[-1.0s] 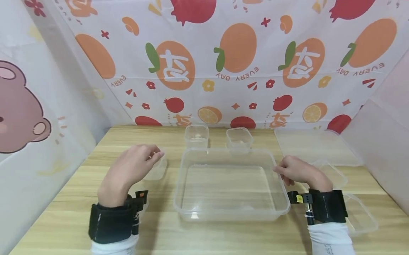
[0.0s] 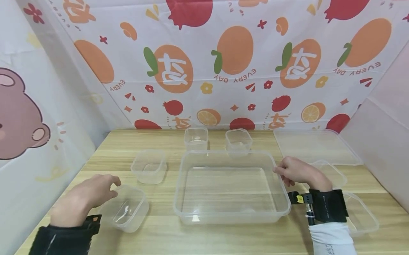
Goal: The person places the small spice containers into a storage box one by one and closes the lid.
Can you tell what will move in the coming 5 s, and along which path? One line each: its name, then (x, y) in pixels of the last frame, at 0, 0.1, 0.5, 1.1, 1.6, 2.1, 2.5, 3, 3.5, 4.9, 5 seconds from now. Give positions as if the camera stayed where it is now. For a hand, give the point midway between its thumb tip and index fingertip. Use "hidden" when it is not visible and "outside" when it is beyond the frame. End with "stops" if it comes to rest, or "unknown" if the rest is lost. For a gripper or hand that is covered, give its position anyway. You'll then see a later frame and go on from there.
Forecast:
small clear square plastic container: (126, 208) (126, 208) (126, 208) (129, 208) (139, 205) (141, 206) (141, 192) (150, 177) (164, 167) (197, 162) (198, 162)
left hand: (106, 191) (106, 193) (108, 191) (105, 191) (109, 192) (111, 195) (107, 184) (113, 170) (128, 162) (164, 156) (165, 156)

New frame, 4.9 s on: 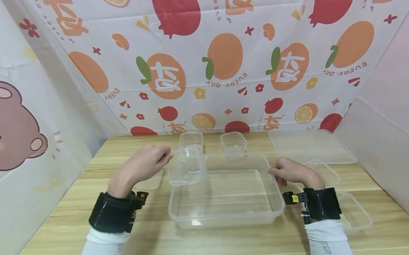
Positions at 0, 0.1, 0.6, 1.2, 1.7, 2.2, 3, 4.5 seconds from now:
small clear square plastic container: (187, 166) (188, 166) (189, 168) (191, 171) (191, 172) (191, 172) (192, 174) (193, 175)
left hand: (158, 161) (159, 161) (161, 162) (164, 164) (167, 164) stops

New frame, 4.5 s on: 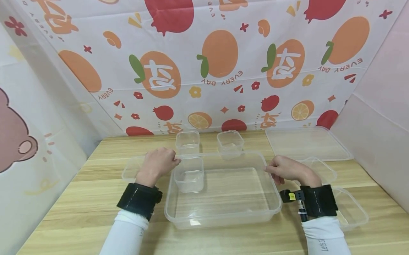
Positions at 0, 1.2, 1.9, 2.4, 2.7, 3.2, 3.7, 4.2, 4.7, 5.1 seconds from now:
left hand: (165, 164) (156, 160) (148, 161) (130, 161) (121, 164) (111, 171) (110, 177) (112, 172) (113, 173) (114, 175)

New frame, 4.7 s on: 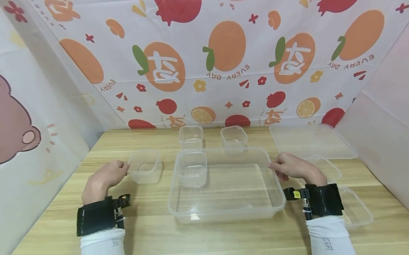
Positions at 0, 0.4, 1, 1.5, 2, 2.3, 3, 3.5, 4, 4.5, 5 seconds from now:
small clear square plastic container: (145, 166) (146, 165) (147, 165) (147, 156) (147, 148) (148, 145) (155, 140) (164, 142) (172, 140) (180, 139) (187, 139)
left hand: (116, 167) (116, 169) (117, 167) (117, 161) (115, 155) (113, 154) (119, 150) (125, 150) (132, 149) (139, 149) (148, 150)

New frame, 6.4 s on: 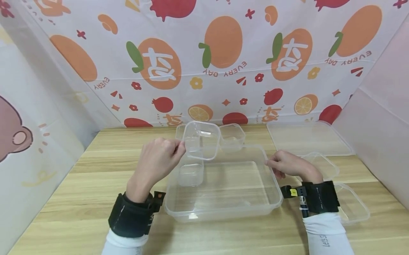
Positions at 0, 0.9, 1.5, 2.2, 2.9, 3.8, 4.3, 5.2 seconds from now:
small clear square plastic container: (201, 140) (215, 146) (220, 149) (220, 157) (218, 163) (218, 169) stops
left hand: (166, 152) (182, 156) (186, 157) (189, 161) (192, 164) (193, 169) (192, 167) (198, 174)

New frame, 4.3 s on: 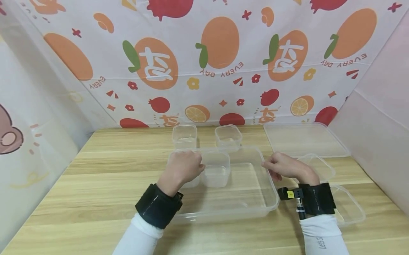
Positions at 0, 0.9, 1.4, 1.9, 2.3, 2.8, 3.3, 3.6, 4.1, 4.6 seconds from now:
left hand: (188, 167) (194, 175) (194, 174) (191, 170) (184, 164) (165, 160) (148, 162) (148, 162) (150, 157) (157, 149)

